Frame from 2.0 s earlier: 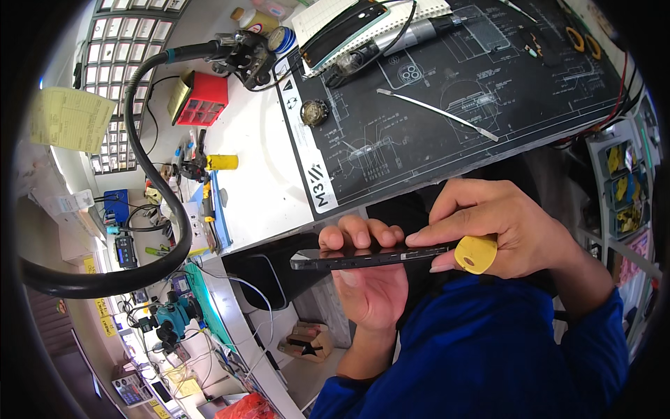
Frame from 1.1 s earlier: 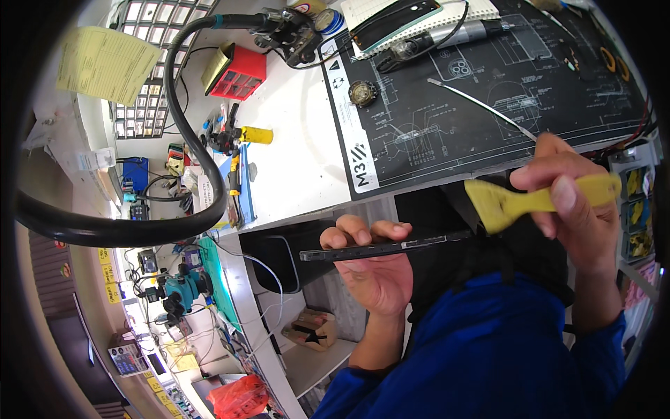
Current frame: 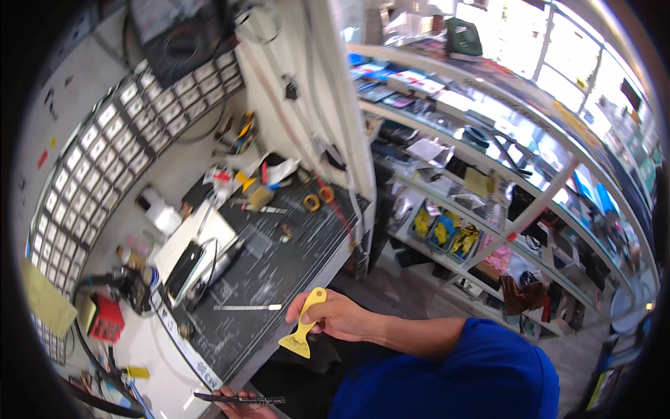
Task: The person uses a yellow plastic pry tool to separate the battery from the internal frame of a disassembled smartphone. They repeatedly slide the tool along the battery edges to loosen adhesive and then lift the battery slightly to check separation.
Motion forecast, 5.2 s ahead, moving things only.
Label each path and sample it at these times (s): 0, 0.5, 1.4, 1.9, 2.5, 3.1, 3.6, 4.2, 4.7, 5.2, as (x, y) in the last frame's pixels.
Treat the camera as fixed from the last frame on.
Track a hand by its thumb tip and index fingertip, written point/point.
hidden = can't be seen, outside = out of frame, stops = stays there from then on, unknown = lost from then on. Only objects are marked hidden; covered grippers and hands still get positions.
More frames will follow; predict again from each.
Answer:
disassembled smartphone: (240, 399) (265, 360) (293, 352) (284, 354) (206, 359) (201, 359) (215, 363) stops
yellow plastic pry tool: (304, 327) (514, 67) (511, 47) (375, 229) (370, 220) (376, 218) (405, 215) (371, 139) (394, 153) (423, 275)
small green fan: (464, 38) (464, 38) (467, 21) (321, 223) (325, 210) stops
thin black power cable: hidden hidden hidden hidden hidden hidden hidden (355, 125) (374, 137) (399, 242)
left hand: (215, 401)/(219, 386) (232, 365)/(239, 347) (260, 355)/(266, 344) (251, 358)/(254, 345) (183, 354)/(175, 343) (176, 347)/(168, 335) (189, 347)/(181, 334) (204, 346)/(181, 333) (208, 346)/(192, 328) (381, 327)/(362, 293)
right hand: (306, 317)/(298, 317) (480, 22)/(490, 40) (481, 21)/(482, 33) (342, 229)/(336, 211) (341, 214)/(341, 200) (350, 208)/(349, 196) (386, 209)/(382, 209) (348, 139)/(350, 136) (372, 155)/(375, 160) (405, 272)/(399, 282)

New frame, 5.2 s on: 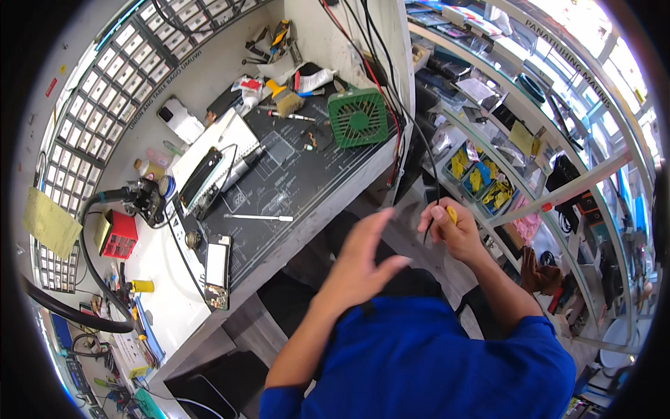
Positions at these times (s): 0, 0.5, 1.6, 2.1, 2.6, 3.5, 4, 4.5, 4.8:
yellow plastic pry tool: (452, 215) (474, 191) (397, 121) (401, 121) (394, 128) (438, 170) (290, 276) (280, 246) (283, 248)
thin black power cable: (433, 173) (453, 199) (336, 206) (333, 208) (323, 203) (306, 188) stops
left hand: (397, 260)/(385, 218) (324, 274)/(337, 257) (322, 123)/(318, 117) (322, 126)/(321, 117) (327, 123)/(327, 113) (247, 195)/(228, 171) (238, 279)/(204, 263) stops
right hand: (434, 206)/(425, 215) (475, 157)/(461, 167) (393, 142)/(369, 85) (396, 141)/(369, 84) (392, 143)/(369, 89) (404, 175)/(396, 179) (274, 233)/(277, 266) (293, 242)/(282, 240) (294, 250)/(281, 240)

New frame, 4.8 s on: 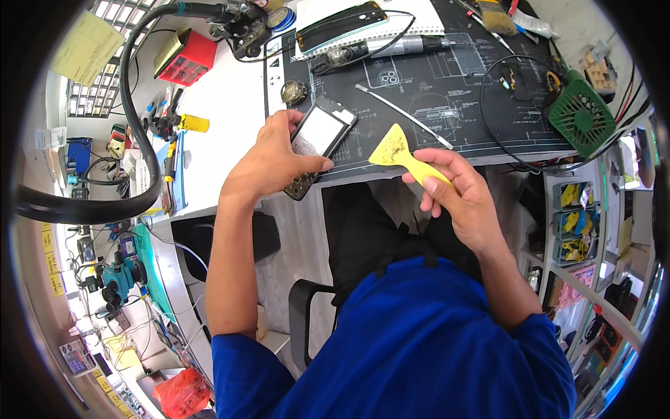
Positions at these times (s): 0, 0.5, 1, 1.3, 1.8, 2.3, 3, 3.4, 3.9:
disassembled smartphone: (315, 145) (315, 145) (305, 157) (301, 178) (318, 184) (329, 197) (329, 216) (321, 222) (348, 244)
yellow plastic pry tool: (414, 166) (405, 171) (381, 172) (371, 186) (379, 188) (370, 196) (367, 214) (360, 218) (383, 243)
left hand: (327, 165)/(291, 118) (328, 160)/(296, 112) (290, 126)/(306, 125) (280, 147)/(302, 141) (291, 151)/(311, 149) (299, 160)/(336, 162) (282, 185)/(353, 191) (267, 191)/(346, 194) (295, 218)/(373, 225)
right hand: (427, 178)/(415, 155) (418, 183)/(404, 158) (391, 188)/(383, 164) (387, 201)/(373, 171) (388, 200)/(385, 185) (377, 199)/(376, 221) (368, 217)/(388, 232) (362, 219)/(387, 232) (388, 242)/(403, 258)

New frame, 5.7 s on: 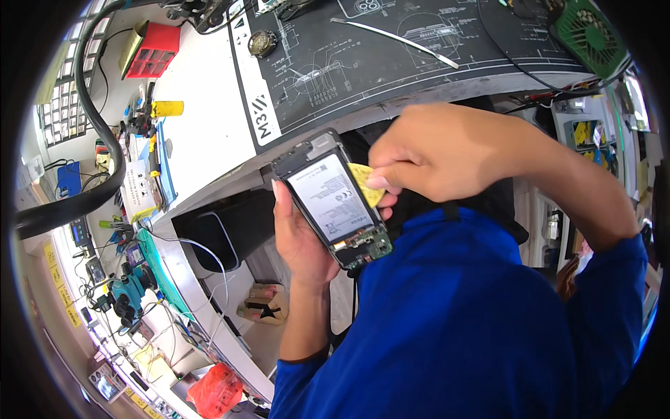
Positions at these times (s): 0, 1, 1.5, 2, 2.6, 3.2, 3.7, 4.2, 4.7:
disassembled smartphone: (332, 201) (353, 207) (355, 210) (358, 210) (341, 204) (343, 212) (343, 211) (330, 214) (337, 219)
yellow plastic pry tool: (372, 182) (393, 186) (397, 193) (394, 191) (374, 179) (377, 187) (374, 185) (366, 192) (376, 195)
left hand: (260, 186)/(345, 155) (280, 196)/(313, 146) (272, 184)/(317, 130) (284, 195)/(321, 150) (270, 191)/(306, 146) (269, 191)/(319, 150) (270, 187)/(320, 148) (256, 200)/(291, 152) (261, 209)/(299, 158)
right hand: (379, 176)/(403, 189) (418, 189)/(434, 202) (414, 191)/(436, 203) (411, 190)/(426, 198) (388, 179)/(401, 198) (385, 177)/(392, 194) (381, 180)/(396, 192) (378, 194)/(399, 210) (389, 194)/(410, 213)

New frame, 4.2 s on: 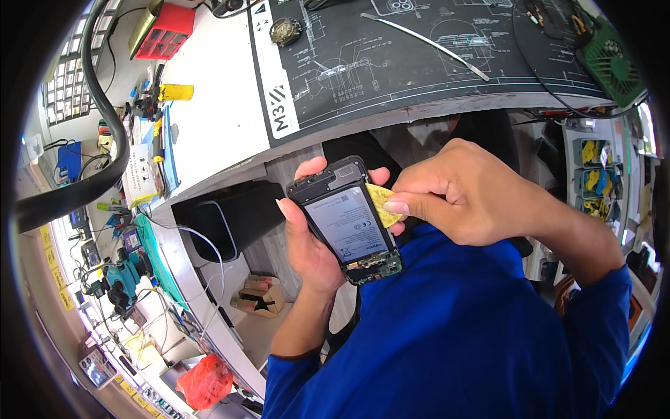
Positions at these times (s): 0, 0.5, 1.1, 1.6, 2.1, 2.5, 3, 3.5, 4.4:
disassembled smartphone: (347, 222) (355, 228) (361, 231) (366, 233) (361, 214) (362, 221) (358, 215) (351, 212) (374, 219)
yellow plastic pry tool: (388, 203) (398, 208) (403, 214) (404, 211) (402, 194) (402, 200) (397, 190) (388, 185) (410, 197)
left hand: (270, 201)/(310, 154) (276, 212)/(319, 161) (279, 219)/(332, 167) (295, 210)/(352, 168) (281, 191)/(334, 142) (280, 189)/(351, 149) (285, 177)/(337, 136) (281, 162)/(339, 128) (314, 172)/(367, 147)
right hand: (401, 207)/(418, 225) (412, 208)/(430, 228) (424, 218)/(438, 237) (415, 207)/(434, 225) (421, 192)/(437, 217) (415, 197)/(444, 214) (397, 192)/(429, 204) (393, 185)/(422, 205) (415, 198)/(436, 215)

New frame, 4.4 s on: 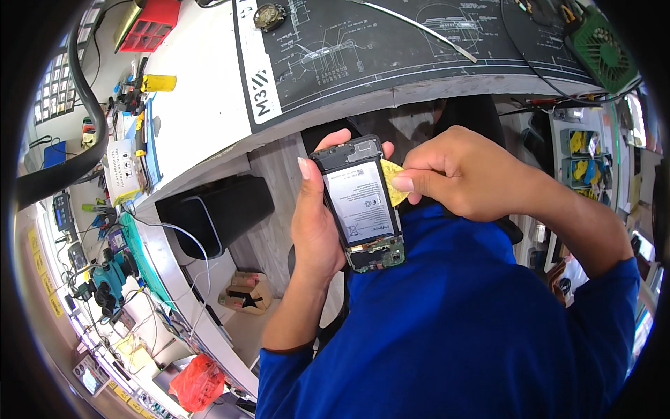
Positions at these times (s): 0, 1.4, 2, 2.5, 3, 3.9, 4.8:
disassembled smartphone: (360, 204) (363, 210) (360, 208) (354, 203) (348, 187) (369, 186) (350, 192)
yellow plastic pry tool: (397, 181) (404, 186) (398, 182) (392, 175) (379, 152) (421, 157) (416, 81)
left hand: (296, 157)/(351, 131) (286, 175)/(346, 137) (286, 167)/(347, 135) (281, 157)/(346, 127) (277, 153)/(362, 127) (301, 145)/(399, 145) (288, 122)/(370, 113)
right hand: (402, 181)/(424, 199) (417, 187)/(442, 204) (395, 180)/(414, 195) (390, 172)/(408, 191) (377, 150)/(402, 164) (420, 149)/(470, 163) (398, 77)/(376, 116)

